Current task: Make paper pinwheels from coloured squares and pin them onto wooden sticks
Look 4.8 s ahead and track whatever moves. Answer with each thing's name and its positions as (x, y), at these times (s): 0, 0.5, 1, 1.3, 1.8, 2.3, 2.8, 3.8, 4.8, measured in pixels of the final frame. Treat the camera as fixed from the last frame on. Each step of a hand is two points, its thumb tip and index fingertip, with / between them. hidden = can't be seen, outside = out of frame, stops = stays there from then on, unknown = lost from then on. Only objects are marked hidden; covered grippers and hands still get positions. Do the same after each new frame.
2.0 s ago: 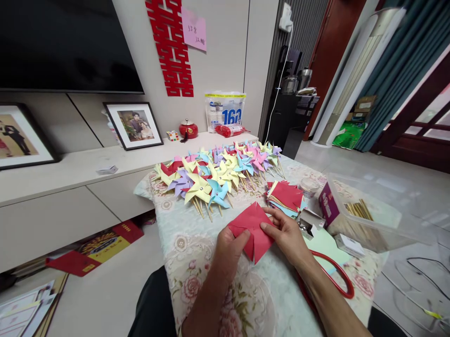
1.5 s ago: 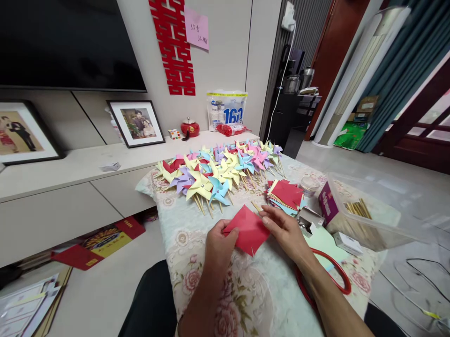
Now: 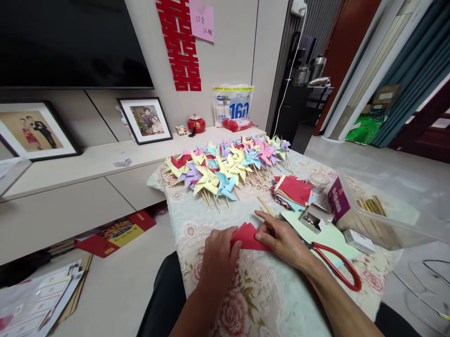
red paper square: (247, 237) (247, 236) (245, 235) (244, 234) (244, 235) (242, 235) (242, 237) (244, 243) (253, 248)
left hand: (235, 240)/(238, 229) (233, 239)/(237, 229) (249, 261)/(252, 246) (254, 269)/(252, 246) (255, 269)/(253, 246) (257, 272)/(252, 248) (248, 272)/(246, 250) (231, 255)/(232, 244) (256, 249)/(258, 260)
right hand: (256, 233)/(252, 212) (258, 239)/(251, 215) (260, 239)/(251, 221) (257, 236)/(251, 237) (261, 239)/(257, 240) (257, 244)/(253, 247) (255, 244)/(254, 246) (258, 250)/(255, 245) (252, 244)/(249, 225)

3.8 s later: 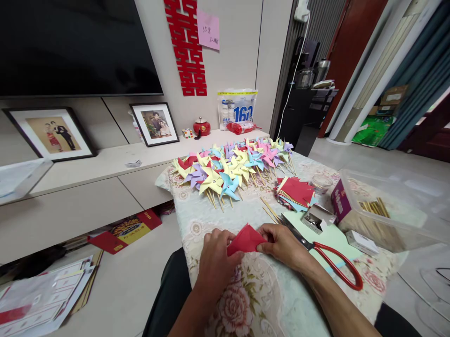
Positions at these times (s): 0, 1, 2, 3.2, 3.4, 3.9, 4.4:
red paper square: (247, 241) (256, 244) (261, 244) (249, 230) (251, 230) (249, 229) (245, 228)
left hand: (234, 251)/(236, 241) (258, 245)/(260, 255) (260, 246)/(259, 256) (252, 239)/(249, 250) (254, 239)/(252, 251) (252, 239)/(249, 250) (249, 236)/(247, 245)
right hand: (260, 248)/(258, 243) (254, 240)/(252, 223) (255, 235)/(253, 218) (255, 246)/(248, 218) (253, 245)/(248, 215) (253, 247)/(246, 216) (253, 246)/(245, 218)

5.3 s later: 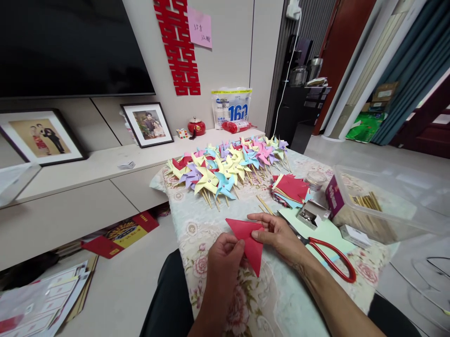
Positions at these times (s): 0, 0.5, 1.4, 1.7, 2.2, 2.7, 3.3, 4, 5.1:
red paper square: (249, 240) (253, 248) (254, 247) (249, 247) (252, 242) (249, 246) (249, 244) (249, 244) (242, 243)
left hand: (247, 240)/(241, 247) (249, 241)/(245, 239) (249, 242)/(245, 241) (244, 240)/(240, 237) (249, 241)/(249, 241) (247, 241)/(249, 252) (252, 251)/(247, 243) (248, 249)/(250, 245) (247, 238)/(248, 245)
right hand: (250, 235)/(248, 218) (255, 238)/(253, 232) (254, 238)/(248, 222) (256, 219)/(249, 214) (252, 230)/(250, 216) (251, 235)/(249, 229) (251, 230)/(254, 236) (249, 234)/(252, 237) (248, 232)/(252, 239)

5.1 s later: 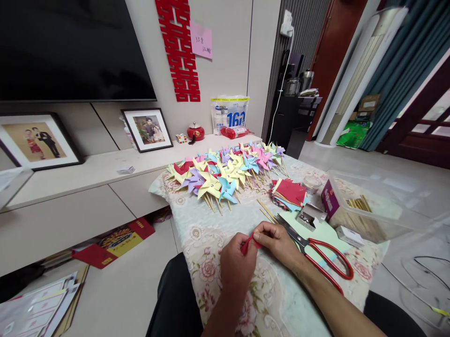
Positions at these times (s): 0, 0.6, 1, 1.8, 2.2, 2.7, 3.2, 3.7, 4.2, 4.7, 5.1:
red paper square: (247, 245) (252, 247) (251, 251) (253, 250) (253, 249) (255, 248) (254, 247) (252, 247) (249, 257) (251, 240) (247, 245)
left hand: (252, 240)/(253, 247) (250, 245)/(253, 250) (250, 246)/(253, 255) (252, 243)/(254, 249) (253, 243)/(253, 247) (244, 255)/(252, 252) (254, 278)/(257, 258) (256, 280)/(258, 259) (236, 276)/(245, 264) (246, 265)/(235, 244) (243, 251)/(242, 239)
right hand: (253, 234)/(257, 241) (254, 233)/(257, 242) (250, 235)/(256, 245) (254, 238)/(257, 248) (256, 238)/(258, 247) (276, 253)/(260, 250) (270, 271)/(254, 259) (267, 269)/(256, 255) (257, 256)/(248, 243) (255, 242)/(254, 234) (252, 246)/(252, 238)

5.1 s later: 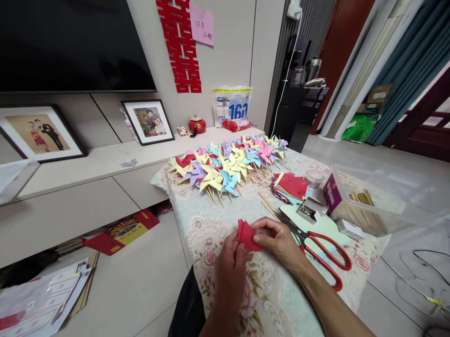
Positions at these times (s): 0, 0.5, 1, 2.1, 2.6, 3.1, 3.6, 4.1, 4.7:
red paper square: (247, 236) (248, 241) (249, 246) (253, 248) (255, 250) (257, 249) (257, 243) stops
left hand: (243, 242)/(242, 231) (243, 238)/(247, 240) (244, 239)/(246, 249) (247, 244)/(245, 245) (249, 245)/(246, 244) (250, 245)/(243, 239) (255, 244)/(251, 249) stops
right hand: (252, 237)/(252, 230) (252, 240)/(256, 239) (251, 247)/(256, 245) (250, 241)/(251, 235) (250, 241)/(257, 242) (252, 239)/(260, 240) (259, 232)/(264, 235) (258, 232)/(264, 234) (255, 241)/(251, 213)

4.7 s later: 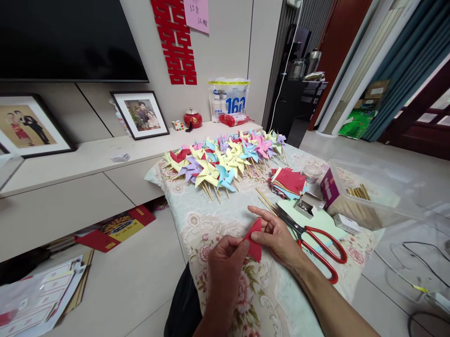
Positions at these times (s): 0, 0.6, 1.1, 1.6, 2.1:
red paper square: (255, 240) (254, 241) (245, 230) (243, 248) (241, 263)
left hand: (251, 241)/(247, 248) (249, 240)/(246, 249) (240, 234)/(238, 242) (230, 258)/(235, 235) (238, 263)/(239, 265)
right hand: (251, 236)/(248, 209) (250, 233)/(249, 209) (245, 244)/(240, 214) (250, 266)/(237, 235) (323, 247)/(319, 247)

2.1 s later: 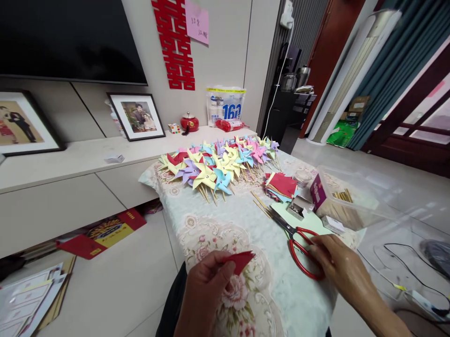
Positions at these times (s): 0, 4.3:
red paper square: (239, 261) (233, 273)
left hand: (236, 261)/(236, 263) (227, 273)/(233, 257)

